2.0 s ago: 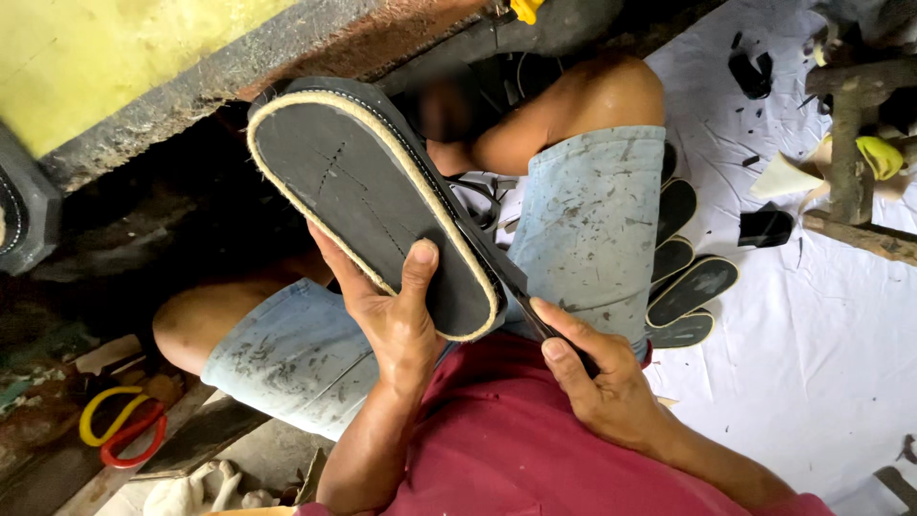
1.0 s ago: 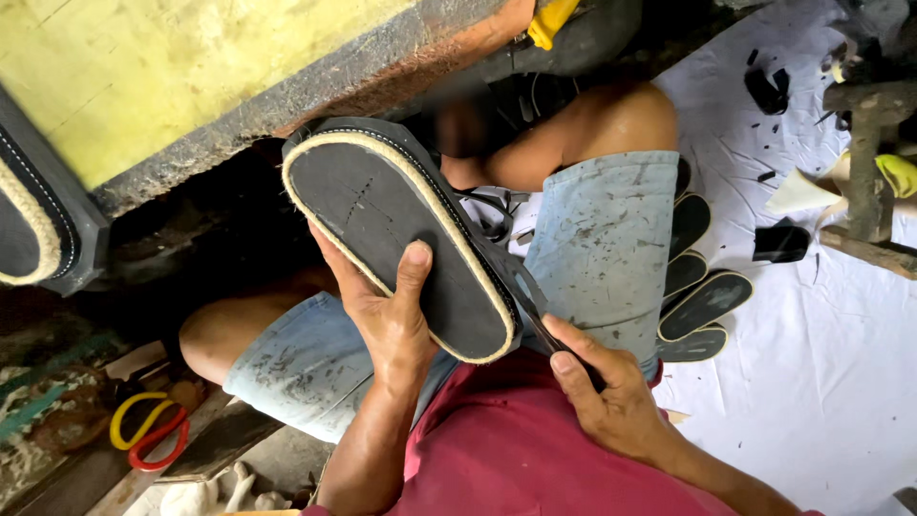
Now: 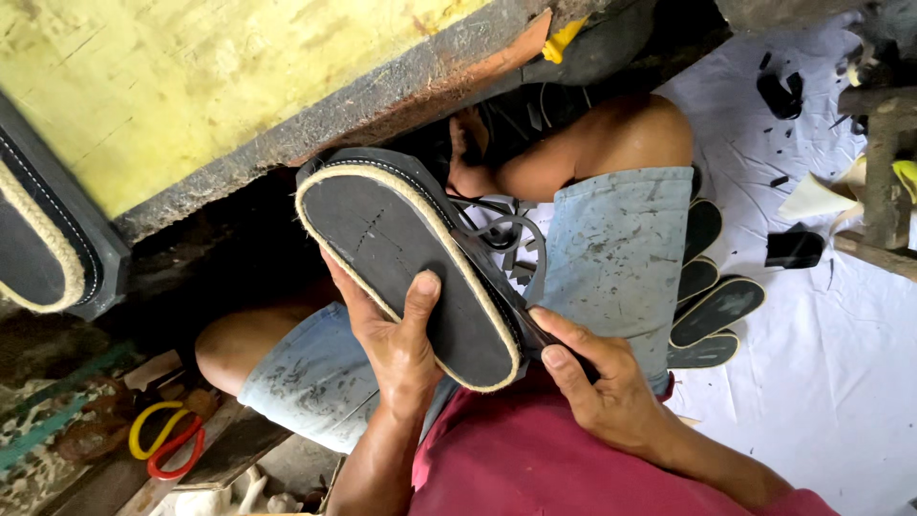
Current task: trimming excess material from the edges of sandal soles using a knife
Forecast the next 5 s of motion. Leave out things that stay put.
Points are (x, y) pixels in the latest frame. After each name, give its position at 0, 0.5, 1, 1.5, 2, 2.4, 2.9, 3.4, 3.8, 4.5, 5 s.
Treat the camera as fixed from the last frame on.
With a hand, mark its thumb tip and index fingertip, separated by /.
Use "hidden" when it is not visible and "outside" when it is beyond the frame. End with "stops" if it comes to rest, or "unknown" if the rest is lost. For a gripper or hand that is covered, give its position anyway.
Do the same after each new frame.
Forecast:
black sandal sole with rope trim: (410, 269) (409, 274) (411, 270) (409, 269) (411, 268) (417, 271) (416, 268) (408, 269) (401, 272) (390, 281) (381, 289)
dark-handled trimming knife: (527, 318) (514, 301) (516, 286) (522, 291) (523, 287) (531, 293) (527, 283) (519, 273) (515, 265) (502, 256) (484, 243)
left hand: (425, 276)/(327, 230) (425, 275)/(327, 228) (412, 260)/(307, 223) (413, 260)/(308, 215) (417, 261)/(311, 217) (418, 258)/(321, 206) (423, 261)/(316, 207) (418, 265)/(313, 207) (411, 271)/(307, 208) (398, 284)/(303, 212) (389, 295)/(304, 216)
right hand: (551, 355)/(536, 311) (537, 338)/(523, 295) (542, 331)/(526, 285) (546, 335)/(533, 290) (545, 329)/(533, 286) (556, 338)/(543, 293) (551, 325)/(539, 280) (549, 317)/(536, 273) (551, 309)/(533, 265) (547, 296)/(523, 258) (537, 286)/(510, 248)

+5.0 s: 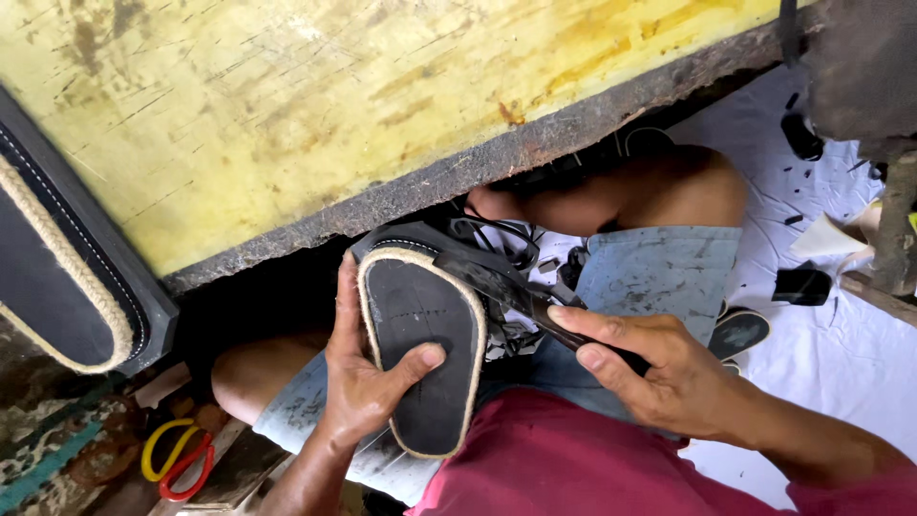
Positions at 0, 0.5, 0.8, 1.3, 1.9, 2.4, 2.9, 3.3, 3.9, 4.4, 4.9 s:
black sandal sole with rope trim: (423, 341) (403, 371) (402, 350) (392, 319) (387, 315) (384, 315) (369, 317) (355, 317) (337, 316) (328, 320) (325, 313)
dark-handled trimming knife: (533, 305) (541, 320) (542, 348) (533, 348) (533, 338) (536, 338) (535, 332) (531, 323) (531, 313) (531, 295) (530, 282)
left hand: (432, 350)/(344, 260) (353, 401)/(349, 283) (375, 467)/(386, 370) (417, 342)/(417, 293) (418, 341)/(418, 313) (415, 343)/(412, 319) (402, 345)/(405, 334) (390, 346)/(391, 332) (371, 348)/(381, 332) (364, 347)/(375, 310) (361, 344)/(354, 294)
right hand: (587, 356)/(559, 312) (580, 366)/(552, 312) (566, 400)/(552, 342) (553, 394)/(543, 342) (554, 390)/(545, 339) (556, 387)/(546, 336) (564, 381)/(549, 329) (570, 373)/(552, 321) (577, 362)/(552, 313) (586, 344)/(551, 295) (598, 328)/(549, 281)

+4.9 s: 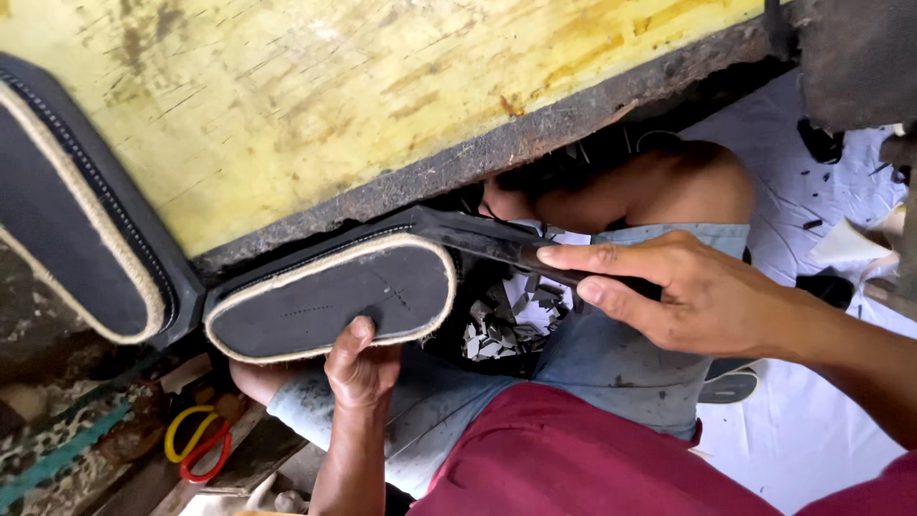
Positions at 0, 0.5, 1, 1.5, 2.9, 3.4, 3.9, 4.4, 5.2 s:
black sandal sole with rope trim: (334, 294) (535, 296) (521, 300) (517, 308) (484, 309) (479, 318) (474, 312) (468, 309) (462, 304)
dark-handled trimming knife: (527, 258) (679, 418) (647, 421) (650, 422) (627, 434) (613, 435) (612, 432) (602, 421) (585, 403)
left hand: (368, 324)/(362, 278) (548, 342)/(550, 293) (555, 343)/(517, 297) (552, 351)/(517, 298) (522, 360)/(483, 309) (497, 374)/(419, 315) (492, 368)/(416, 311) (487, 366)/(412, 309) (480, 362)/(404, 307)
right hand: (592, 301)/(546, 258) (694, 459)/(695, 414) (657, 469)/(655, 424) (662, 478)/(658, 429) (654, 487)/(638, 433) (635, 490)/(625, 440) (636, 488)/(624, 438) (628, 475)/(615, 428) (610, 451)/(595, 400)

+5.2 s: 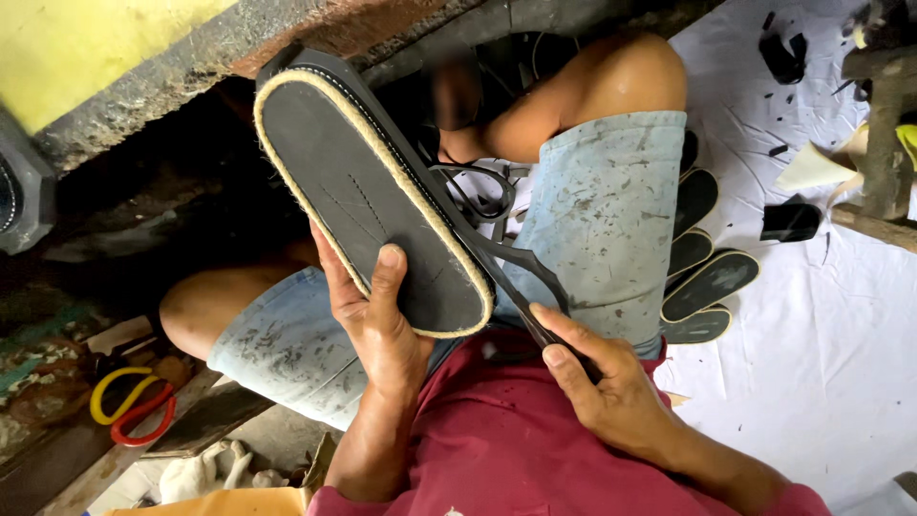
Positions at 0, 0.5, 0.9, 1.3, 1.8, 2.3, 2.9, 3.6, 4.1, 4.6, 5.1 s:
black sandal sole with rope trim: (374, 198) (374, 203) (380, 207) (381, 210) (386, 214) (387, 218) (396, 215) (396, 212) (387, 217) (372, 229) (356, 235)
dark-handled trimming knife: (524, 310) (527, 311) (515, 300) (503, 281) (490, 256) (467, 220) (486, 218) (481, 217) (472, 201) (467, 192) (458, 176)
left hand: (392, 253)/(315, 212) (389, 254)/(318, 210) (391, 254)/(319, 213) (391, 255)/(320, 214) (394, 256)/(327, 215) (395, 260)/(330, 221) (401, 253)/(334, 203) (400, 243)/(330, 192) (392, 247)/(325, 190) (374, 257)/(314, 195) (354, 262)/(300, 195)
right hand: (551, 354)/(536, 308) (556, 355)/(540, 310) (541, 342)/(527, 297) (530, 324)/(515, 279) (512, 300)/(497, 254) (490, 266)/(476, 222) (511, 271)/(497, 224) (503, 264)/(495, 219) (498, 252)/(489, 204) (498, 245)/(484, 198) (499, 228)/(481, 181)

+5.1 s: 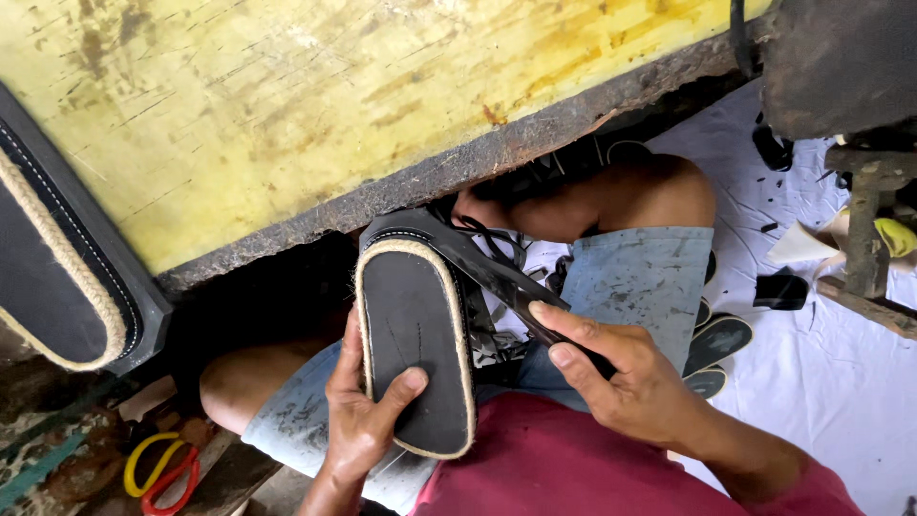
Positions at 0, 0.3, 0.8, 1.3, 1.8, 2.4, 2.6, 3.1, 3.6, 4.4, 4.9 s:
black sandal sole with rope trim: (415, 341) (403, 341) (387, 345) (326, 370) (363, 327) (368, 306) (367, 305) (368, 300) (368, 297) (360, 301) (547, 315)
dark-handled trimming knife: (519, 302) (517, 297) (511, 288) (516, 332) (519, 322) (521, 325) (530, 323) (537, 311) (550, 292) (558, 269) (650, 418)
left hand: (417, 371)/(362, 298) (403, 373)/(352, 297) (385, 378)/(342, 301) (238, 420)/(296, 339) (375, 337)/(377, 299) (390, 307)/(385, 282) (395, 310)/(392, 305) (393, 312)/(391, 314) (395, 316)/(390, 322) (391, 317)/(387, 290) (561, 337)/(548, 282)
right hand: (558, 355)/(539, 307) (562, 346)/(537, 300) (563, 336)/(530, 291) (546, 380)/(523, 323) (539, 360)/(526, 317) (538, 370)/(530, 321) (546, 370)/(537, 320) (559, 359)/(546, 311) (587, 336)/(566, 287) (619, 320)/(580, 274) (659, 456)/(669, 416)

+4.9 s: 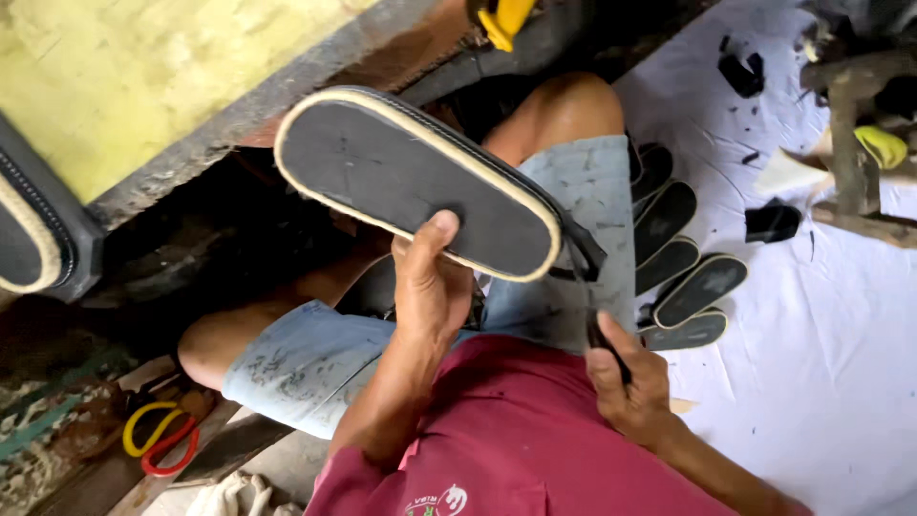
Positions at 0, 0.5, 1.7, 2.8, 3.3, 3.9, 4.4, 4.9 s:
black sandal sole with rope trim: (415, 181) (424, 185) (322, 315) (232, 494) hidden hidden hidden hidden
black sandal sole with rope trim: (32, 222) (32, 222) (32, 222) (32, 222) (48, 234) (278, 386) (381, 252) (402, 230)
dark-handled trimming knife: (595, 322) (577, 314) (595, 253) (419, 308) outside (741, 89) (592, 322) (579, 366)
left hand: (459, 222)/(451, 179) (470, 210)/(446, 173) (363, 346)/(345, 309) (162, 395)/(153, 381) (100, 262)/(27, 275) (305, 413)/(279, 394) (399, 308)/(385, 298) (458, 272)/(417, 245)
right hand: (605, 358)/(612, 318) (586, 358)/(589, 315) (569, 317)/(585, 247) (425, 358)/(424, 330) outside (742, 136)/(760, 45) (634, 364)/(596, 364) (609, 406)/(589, 360)

